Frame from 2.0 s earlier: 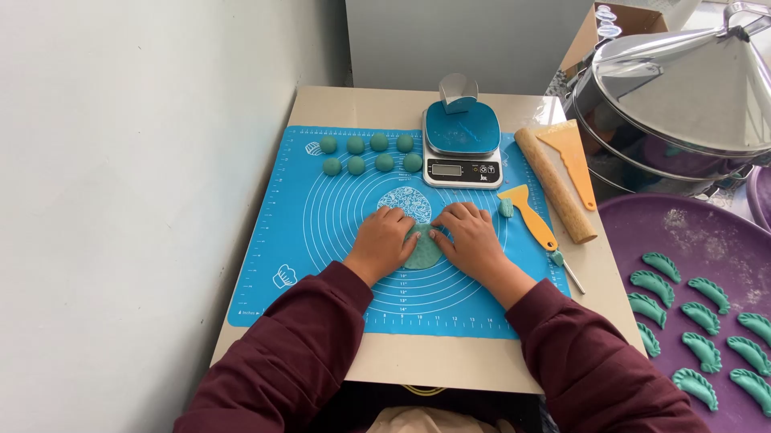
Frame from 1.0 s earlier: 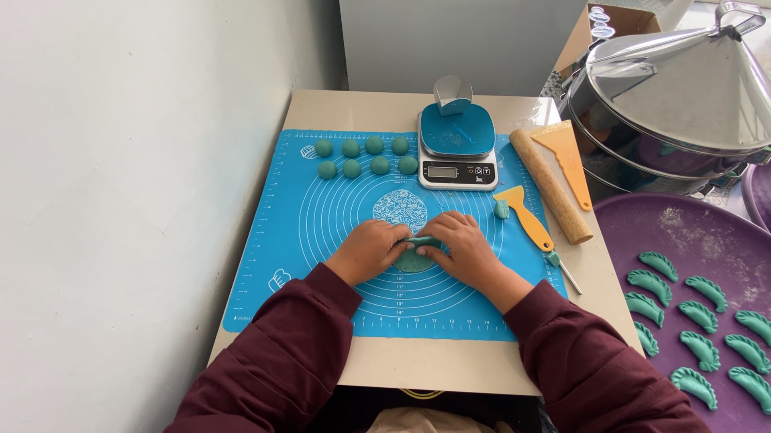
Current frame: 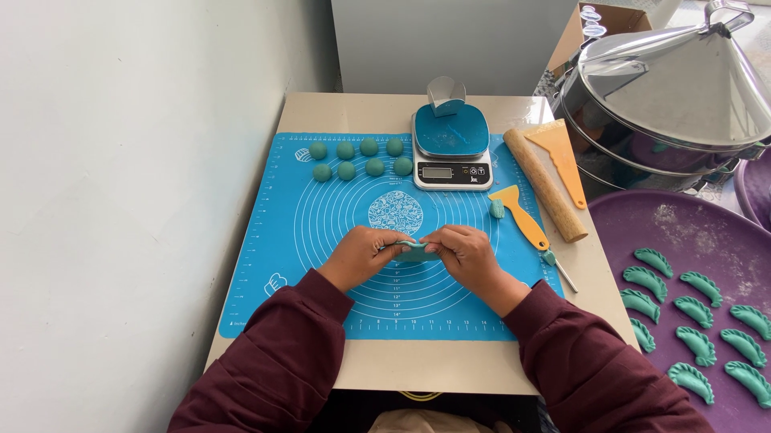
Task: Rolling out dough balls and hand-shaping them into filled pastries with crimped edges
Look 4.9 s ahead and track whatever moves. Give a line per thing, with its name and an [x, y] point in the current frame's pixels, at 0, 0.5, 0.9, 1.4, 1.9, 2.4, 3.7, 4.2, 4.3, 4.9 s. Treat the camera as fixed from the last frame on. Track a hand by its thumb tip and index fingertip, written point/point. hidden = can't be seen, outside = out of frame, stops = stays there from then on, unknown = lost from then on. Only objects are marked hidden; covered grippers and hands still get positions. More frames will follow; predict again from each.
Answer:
flat green dough disc: [414, 251] [421, 253] [420, 255] [413, 235] [423, 233] [427, 246] [408, 247] stops
left hand: [405, 252]/[414, 242] [416, 253]/[418, 244] [419, 256]/[417, 214] [407, 236]/[410, 209] [416, 245]/[403, 203] [418, 250]/[428, 222] [391, 243]/[394, 209] [430, 288]/[424, 235] [430, 289]/[423, 237] [442, 301]/[434, 248]
right hand: [426, 244]/[424, 242] [423, 245]/[427, 244] [422, 253]/[422, 227] [425, 236]/[426, 233] [440, 229]/[441, 224] [438, 238]/[437, 227] [418, 251]/[418, 228] [425, 253]/[426, 207] [427, 252]/[428, 207] [438, 224]/[437, 202]

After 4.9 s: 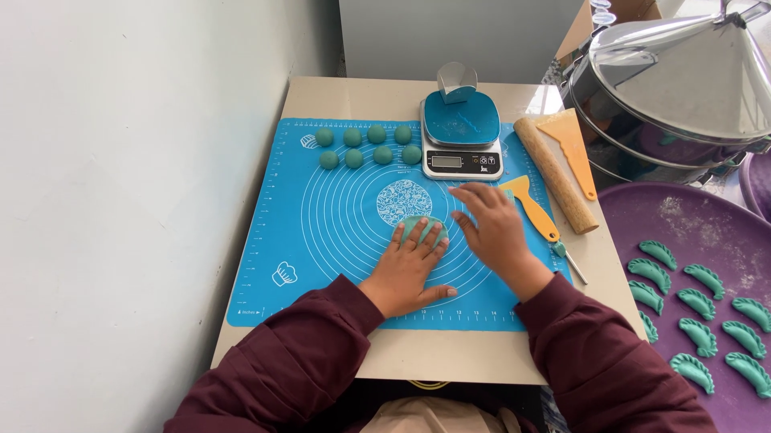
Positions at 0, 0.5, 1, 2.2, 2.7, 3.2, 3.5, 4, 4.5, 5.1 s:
small green dough lump: [508, 196] [508, 196] [508, 196] [508, 196] [508, 200] [507, 196] [498, 193] [470, 215] [432, 239] [427, 242]
left hand: [456, 293]/[446, 238] [452, 301]/[451, 235] [447, 289]/[444, 228] [446, 278]/[437, 225] [449, 283]/[446, 229] [450, 278]/[447, 227] [448, 274]/[447, 227] [441, 256]/[437, 220] [435, 244]/[437, 230] [442, 252]/[441, 240]
right hand: [453, 214]/[453, 191] [520, 181]/[523, 173] [528, 175]/[537, 181] [526, 207]/[534, 195] [516, 200]/[507, 191] [504, 204]/[509, 187] [500, 200]/[502, 185] [471, 219]/[473, 207] [436, 250]/[435, 228] [436, 252]/[431, 232]

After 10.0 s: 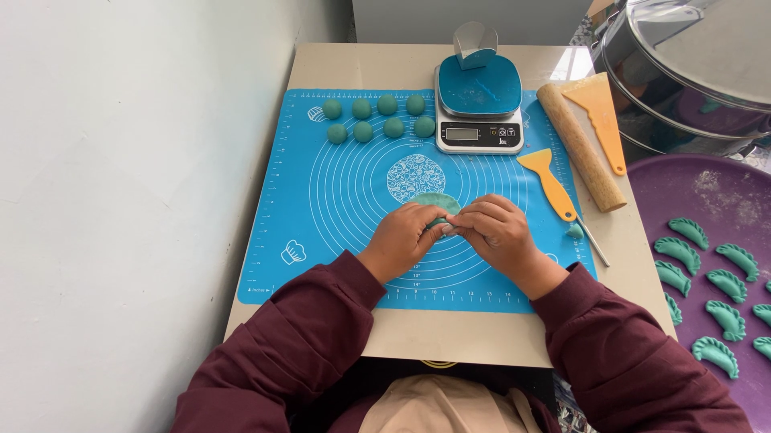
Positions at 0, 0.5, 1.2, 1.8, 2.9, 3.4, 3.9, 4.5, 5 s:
small green dough lump: [438, 223] [444, 225] [421, 208] [421, 206] hidden [453, 208] [475, 217] hidden hidden
left hand: [448, 230]/[447, 219] [448, 225]/[451, 225] [416, 197]/[429, 214] [426, 201]/[433, 217] [430, 205]/[438, 221] [423, 204]/[448, 177] [398, 178]/[400, 160] [378, 181]/[381, 164] [381, 177]/[385, 160]
right hand: [448, 230]/[452, 219] [449, 226]/[456, 219] [481, 190]/[487, 183] [489, 191]/[494, 171] [447, 233]/[446, 203] [453, 215]/[457, 195] [482, 191]/[476, 172] [429, 236]/[435, 181] [464, 261]/[478, 205]

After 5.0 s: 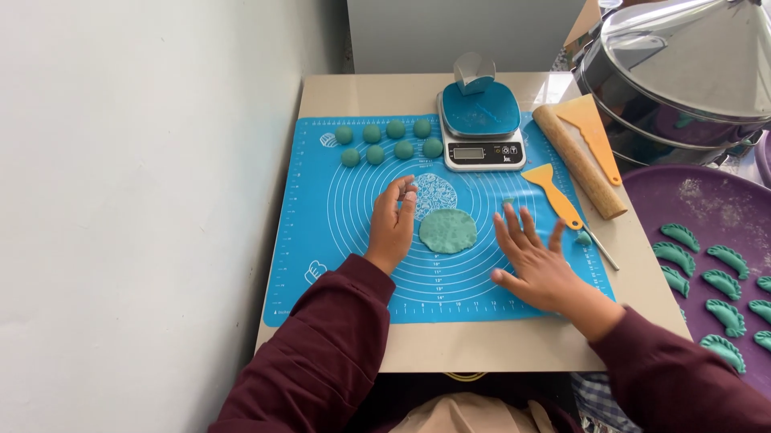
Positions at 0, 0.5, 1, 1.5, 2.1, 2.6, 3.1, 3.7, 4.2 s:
small green dough lump: hidden hidden hidden hidden [527, 280] [457, 230] [456, 228] [454, 223] [426, 205]
left hand: [412, 196]/[413, 179] [410, 192]/[411, 177] [410, 198]/[411, 181] [409, 191]/[410, 177] [414, 209]/[409, 191] [429, 211]/[432, 200] [468, 238]/[456, 229] [469, 222]/[463, 220] [447, 205]/[434, 209]
right hand: [492, 272]/[500, 219] [476, 254]/[484, 204] [483, 249]/[500, 205] [491, 279]/[503, 227] [535, 289]/[530, 271] [463, 240]/[456, 223] [471, 232]/[472, 222] [487, 213]/[490, 212] [513, 201]/[509, 191]

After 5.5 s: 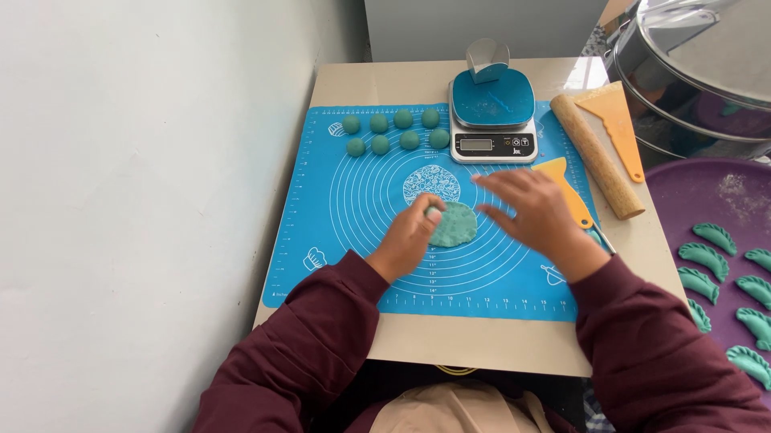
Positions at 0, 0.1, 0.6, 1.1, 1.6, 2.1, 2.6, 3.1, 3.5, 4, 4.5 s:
flat green dough disc: [451, 224] [451, 224] [451, 224] [451, 224] [451, 224] [451, 224] [451, 224] [451, 224] [450, 228] [448, 226] [437, 207]
small green dough lump: [430, 212] [447, 222] [454, 224] [489, 202] [472, 201] [457, 201] [445, 201] hidden hidden hidden hidden
left hand: [435, 212]/[442, 210] [450, 227]/[457, 199] [453, 229]/[453, 190] [489, 210]/[472, 169] [464, 190]/[455, 171] [433, 192]/[437, 180] [422, 173]/[434, 157] [443, 212]/[445, 199] [448, 204]/[442, 201] [439, 194]/[444, 183] [403, 168]/[456, 192]
right hand: [479, 204]/[481, 176] [460, 237]/[452, 209] [456, 242]/[450, 221] [517, 165]/[480, 120] [488, 193]/[490, 142] [445, 195]/[470, 146] [440, 211]/[435, 192] [484, 173]/[480, 154] [451, 192]/[451, 176] [447, 214]/[457, 213] [434, 227]/[437, 203]

